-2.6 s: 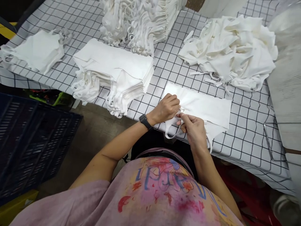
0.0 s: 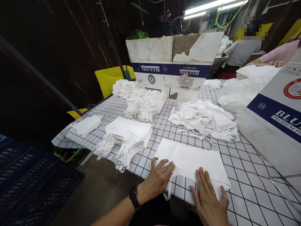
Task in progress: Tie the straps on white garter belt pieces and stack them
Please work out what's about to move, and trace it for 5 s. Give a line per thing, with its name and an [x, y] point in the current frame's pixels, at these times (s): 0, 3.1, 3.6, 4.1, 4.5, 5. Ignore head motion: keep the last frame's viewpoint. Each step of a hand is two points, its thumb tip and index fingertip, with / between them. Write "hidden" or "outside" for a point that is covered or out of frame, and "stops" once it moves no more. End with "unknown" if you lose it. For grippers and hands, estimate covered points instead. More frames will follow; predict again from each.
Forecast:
white strapped garter belt piece: [190, 163] [173, 153] stops
bundle of white garter belt pieces: [149, 96] [146, 91] [138, 101] [137, 101] [139, 102] [140, 102]
torn Blue Girl cardboard box: [172, 68] [172, 68] [172, 68] [172, 68] [169, 74] [170, 73]
left hand: [170, 174]/[176, 166] [133, 91]/[136, 86] [127, 104]/[128, 101] [130, 106]/[127, 102] [130, 106]/[124, 103] [128, 104]/[124, 104]
right hand: [195, 186]/[193, 168] [154, 91]/[154, 89] [150, 103]/[146, 100] [146, 105]/[144, 101] [159, 80]/[161, 69] [160, 78]/[162, 66]

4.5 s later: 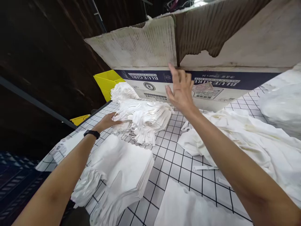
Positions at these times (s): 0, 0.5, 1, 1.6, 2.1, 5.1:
bundle of white garter belt pieces: [139, 113] [138, 113] [139, 112] [140, 111] [147, 112] [139, 113]
torn Blue Girl cardboard box: [179, 74] [180, 71] [178, 72] [180, 72] [181, 72] [179, 64]
right hand: [163, 87]/[165, 68] [165, 83]/[167, 63] [165, 85]/[163, 65] [171, 84]/[166, 63] [171, 83]/[167, 63] [219, 49]/[271, 20]

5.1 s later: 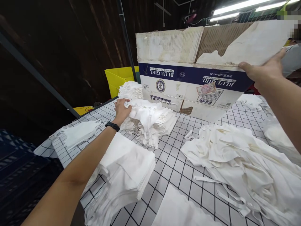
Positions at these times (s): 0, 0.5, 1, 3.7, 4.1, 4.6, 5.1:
white strapped garter belt piece: [183, 212] [183, 212] [183, 212] outside outside outside outside
torn Blue Girl cardboard box: [193, 74] [193, 74] [192, 75] [195, 81] stops
left hand: [130, 106]/[130, 102] [130, 107]/[131, 104] [129, 114]/[130, 110] unknown

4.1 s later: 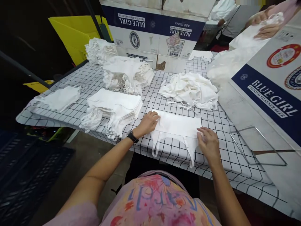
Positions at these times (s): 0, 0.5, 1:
right hand: [198, 133]/[196, 130] [196, 124]/[195, 119] [197, 127]/[198, 120]

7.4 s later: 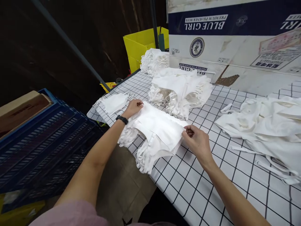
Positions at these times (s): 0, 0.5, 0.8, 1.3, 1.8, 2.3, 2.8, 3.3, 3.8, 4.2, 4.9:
white strapped garter belt piece: hidden hidden hidden hidden hidden hidden hidden outside outside [290, 209] outside
left hand: [143, 106]/[143, 106] [142, 106]/[142, 105] [141, 104]/[141, 102] [143, 105]/[143, 100] [148, 113]/[149, 108] [190, 143]/[193, 137] [273, 140]/[283, 130] outside/[291, 176] [293, 218]/[260, 199] outside/[252, 212] outside
right hand: [184, 132]/[183, 132] [186, 129]/[184, 131] [188, 125]/[187, 128] [187, 124]/[186, 118] [171, 137]/[170, 126] [240, 186]/[227, 171] outside/[284, 198] outside outside/[292, 200] [272, 212]/[267, 199] outside

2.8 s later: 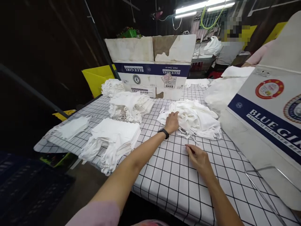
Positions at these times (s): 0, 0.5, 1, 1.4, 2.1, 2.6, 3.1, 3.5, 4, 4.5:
white strapped garter belt piece: hidden [179, 126] [177, 138] [173, 145] [172, 160] [183, 162] [172, 175] [163, 177] [165, 170] [174, 171]
left hand: [177, 121]/[179, 115] [181, 129]/[177, 132] [164, 143]/[163, 146] [162, 151]/[160, 153] [169, 189]/[177, 193] [153, 183]/[162, 184] [149, 165]/[151, 165] [148, 155]/[151, 156] [138, 144]/[140, 142] [164, 161]/[165, 160]
right hand: [186, 147]/[184, 146] [187, 145]/[187, 139] [185, 148]/[183, 144] [176, 154]/[175, 149] [177, 155]/[177, 156] [201, 154]/[189, 146] [197, 157]/[191, 169] [177, 179]/[164, 160] [185, 178]/[182, 176] [184, 150]/[185, 158]

